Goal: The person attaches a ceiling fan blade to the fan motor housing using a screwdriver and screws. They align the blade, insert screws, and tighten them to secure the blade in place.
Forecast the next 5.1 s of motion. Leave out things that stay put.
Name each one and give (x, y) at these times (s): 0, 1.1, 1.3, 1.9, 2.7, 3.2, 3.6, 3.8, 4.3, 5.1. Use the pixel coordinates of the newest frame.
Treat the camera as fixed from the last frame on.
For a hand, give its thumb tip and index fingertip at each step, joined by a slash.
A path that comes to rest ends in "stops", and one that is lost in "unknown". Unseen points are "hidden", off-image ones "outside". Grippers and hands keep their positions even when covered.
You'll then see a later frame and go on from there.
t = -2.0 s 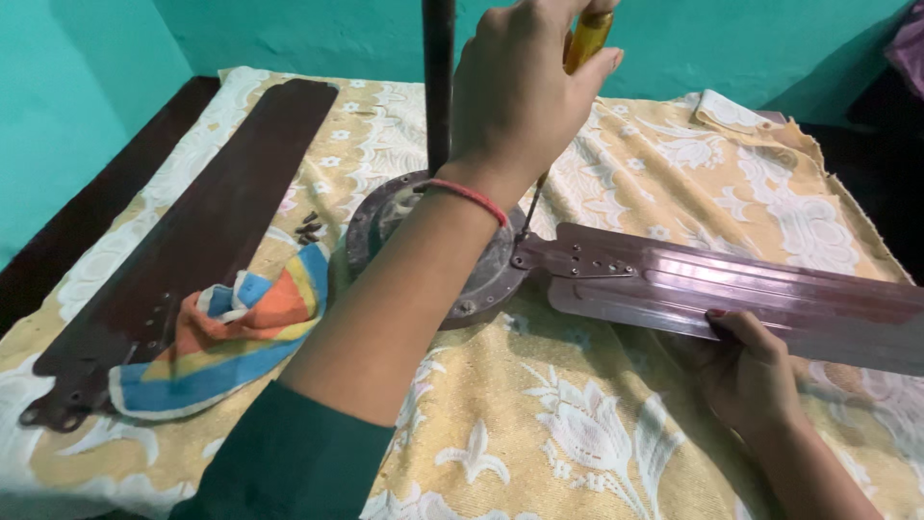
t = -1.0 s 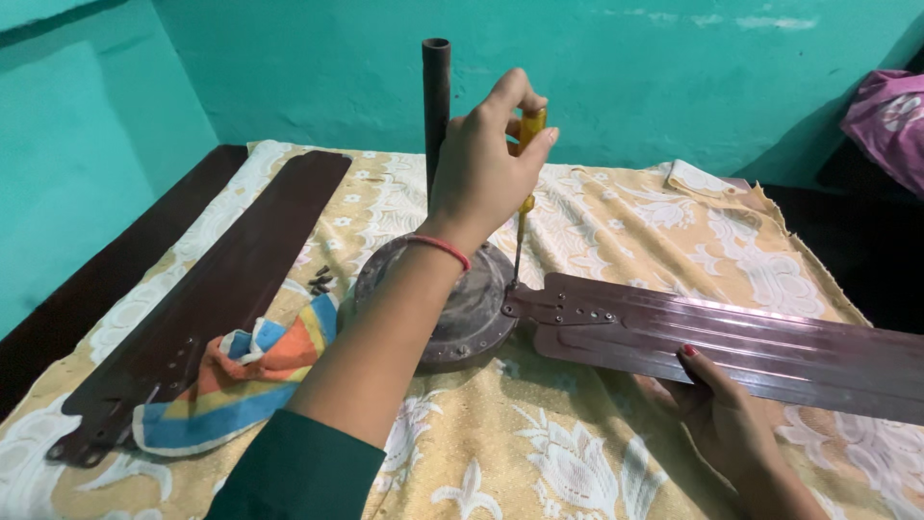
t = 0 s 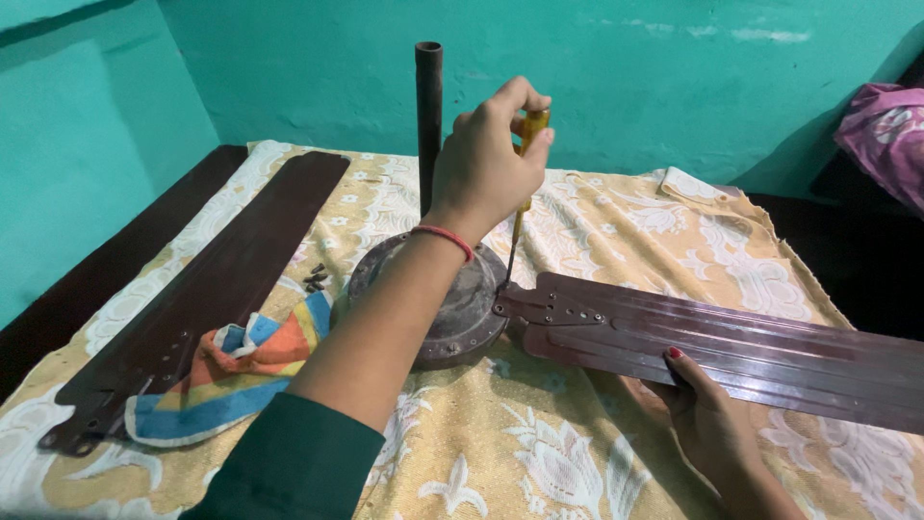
left hand: (553, 130)/(541, 108) (548, 140)/(531, 109) (549, 142)/(532, 105) (559, 139)/(550, 104) (578, 152)/(567, 110) (574, 147)/(574, 108) (555, 139)/(543, 102) (558, 138)/(546, 102) (553, 157)/(555, 102) (547, 156)/(550, 98)

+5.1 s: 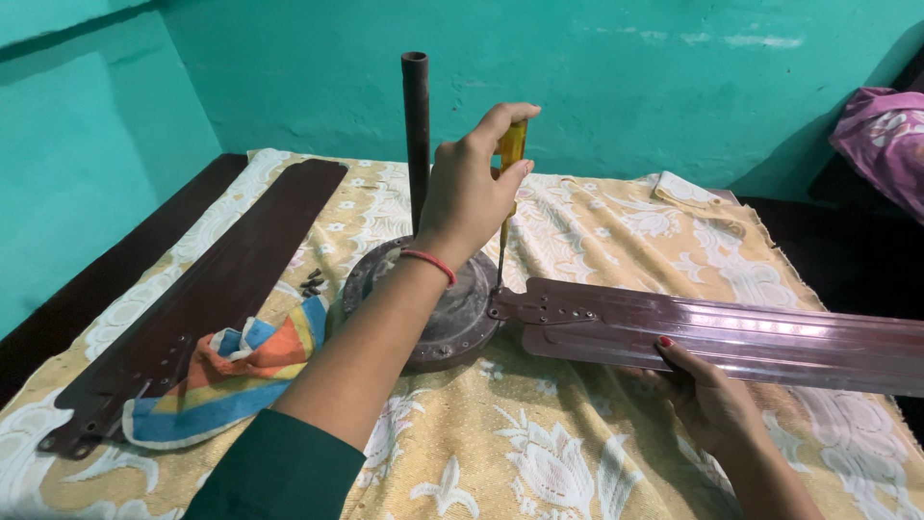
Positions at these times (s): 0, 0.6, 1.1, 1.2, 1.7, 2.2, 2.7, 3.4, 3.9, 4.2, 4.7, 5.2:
left hand: (533, 162)/(533, 106) (532, 165)/(530, 107) (547, 146)/(538, 101) (543, 134)/(528, 111) (540, 131)/(524, 123) (533, 118)/(537, 95) (533, 123)/(530, 108) (545, 137)/(524, 124) (549, 144)/(521, 122) (546, 130)/(533, 109) (557, 142)/(534, 121) (553, 139)/(537, 123)

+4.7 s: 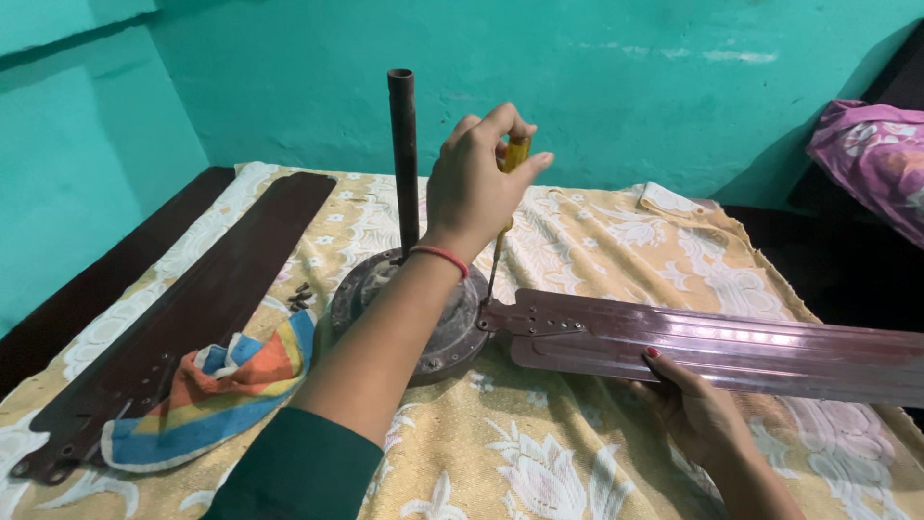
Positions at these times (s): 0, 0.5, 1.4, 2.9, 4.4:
left hand: (542, 159)/(519, 139) (538, 156)/(522, 141) (513, 155)/(501, 143) (529, 142)/(519, 131) (542, 161)/(544, 137)
right hand: (658, 355)/(644, 357) (655, 354)/(641, 356) (655, 351)/(641, 351) (652, 349)/(636, 352) (655, 375)/(636, 385)

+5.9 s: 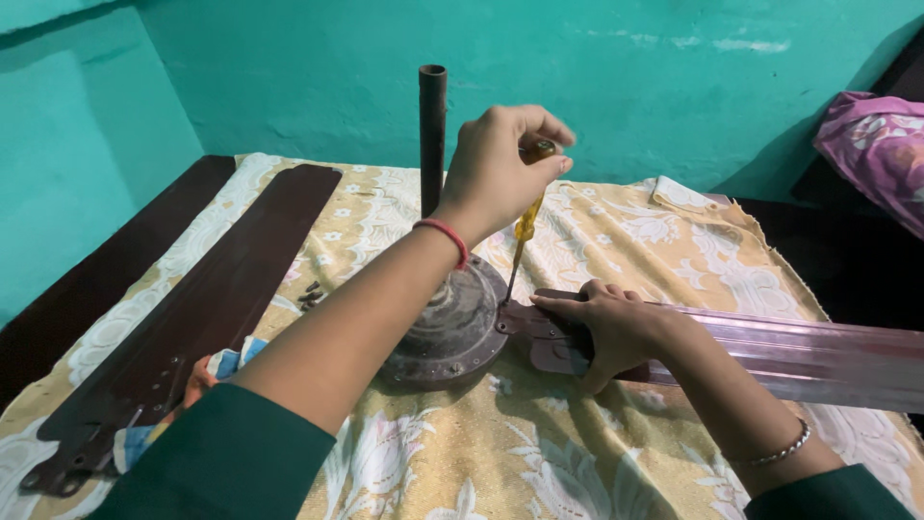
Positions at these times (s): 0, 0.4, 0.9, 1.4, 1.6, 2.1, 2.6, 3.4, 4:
shiny maroon fan blade: (729, 350) (732, 349) (720, 343) (712, 344) (716, 342) (717, 346) (726, 339) (700, 337) (700, 337)
left hand: (571, 159)/(568, 139) (573, 159)/(569, 134) (553, 157)/(557, 138) (543, 142)/(551, 135) (563, 132)/(565, 164) (560, 122)/(562, 170) (555, 146)/(540, 155) (515, 313)/(496, 295) (492, 298)/(500, 241)
right hand: (593, 398)/(536, 301) (594, 399)/(534, 300) (602, 395)/(535, 302) (602, 391)/(536, 307) (603, 396)/(533, 306) (602, 398)/(536, 307) (591, 396)/(535, 295) (537, 252)/(549, 228) (530, 243)/(521, 232)

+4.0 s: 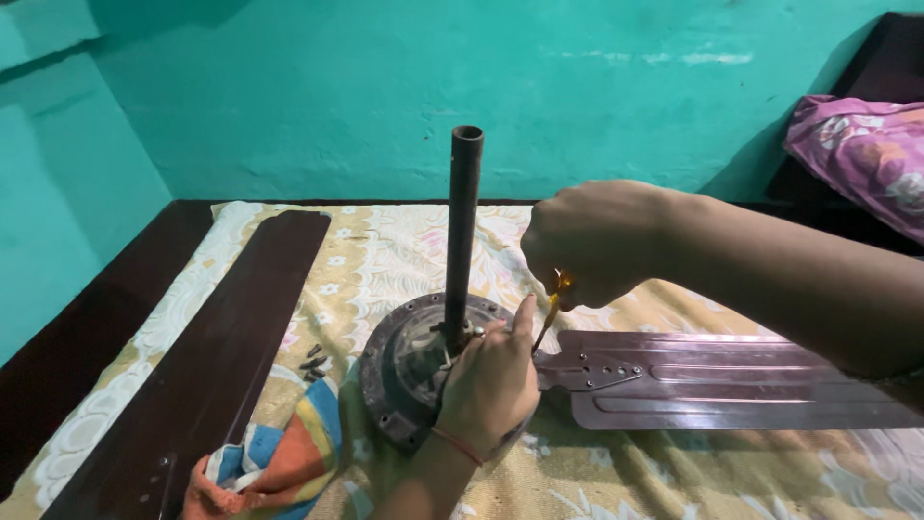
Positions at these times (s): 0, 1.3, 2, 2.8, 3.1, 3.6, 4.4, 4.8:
yellow-handled screwdriver: (560, 286) (625, 334) (615, 462) (605, 460) stops
shiny maroon fan blade: (744, 380) (765, 365) (672, 359) stops
left hand: (523, 357)/(526, 293) (514, 353)/(536, 290) (504, 346)/(535, 303) (401, 340)/(409, 352) (279, 334)/(288, 322) (285, 354)/(296, 335) (303, 361)/(306, 354) (299, 358)/(296, 342)
right hand: (572, 304)/(559, 291) (624, 344)/(640, 332) (642, 488)/(623, 451) (451, 465)/(428, 440) (371, 475)/(337, 444) (288, 458)/(292, 404) (296, 460)/(299, 404) (298, 460)/(298, 406)

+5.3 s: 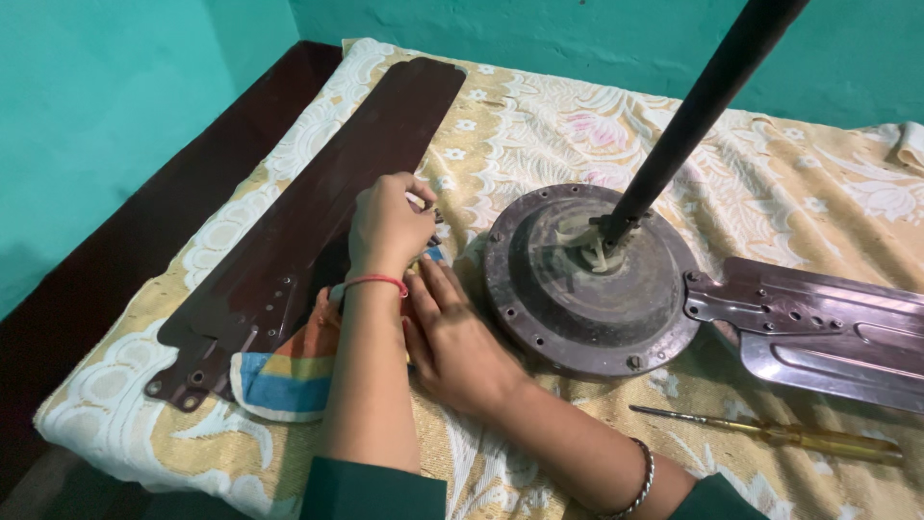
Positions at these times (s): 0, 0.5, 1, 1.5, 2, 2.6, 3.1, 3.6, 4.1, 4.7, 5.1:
shiny maroon fan blade: (834, 329) (834, 329) (834, 329) (834, 329) (905, 345) (900, 313) (903, 297) (910, 298) (914, 298) (918, 297) outside
fan motor housing with downrod: (592, 280) (592, 280) (592, 280) (592, 280) (594, 283) (594, 281) (595, 280) (633, 285) (595, 279) (594, 283) (609, 286)
small dark screw: (426, 207) (536, 199) (688, 319) (716, 339) (722, 330) (730, 314) (731, 307) (734, 309) (735, 324) (757, 315) (742, 288)
left hand: (427, 213)/(429, 201) (528, 212)/(541, 187) (685, 328)/(690, 320) (724, 280)/(694, 294) (655, 247)/(618, 188) (644, 235)/(615, 195) (646, 232)/(615, 198) (742, 271)/(760, 243) (715, 334)/(698, 299) (716, 326)/(702, 301) (710, 276)/(727, 252)
right hand: (409, 327)/(414, 272) (486, 332)/(471, 299) (680, 348)/(703, 307) (721, 358)/(725, 336) (733, 374)/(733, 335) (758, 353)/(757, 321) (766, 345)/(762, 309) (736, 352)/(744, 319) (738, 351)/(747, 329) (764, 334)/(765, 302) (758, 312)/(749, 281)

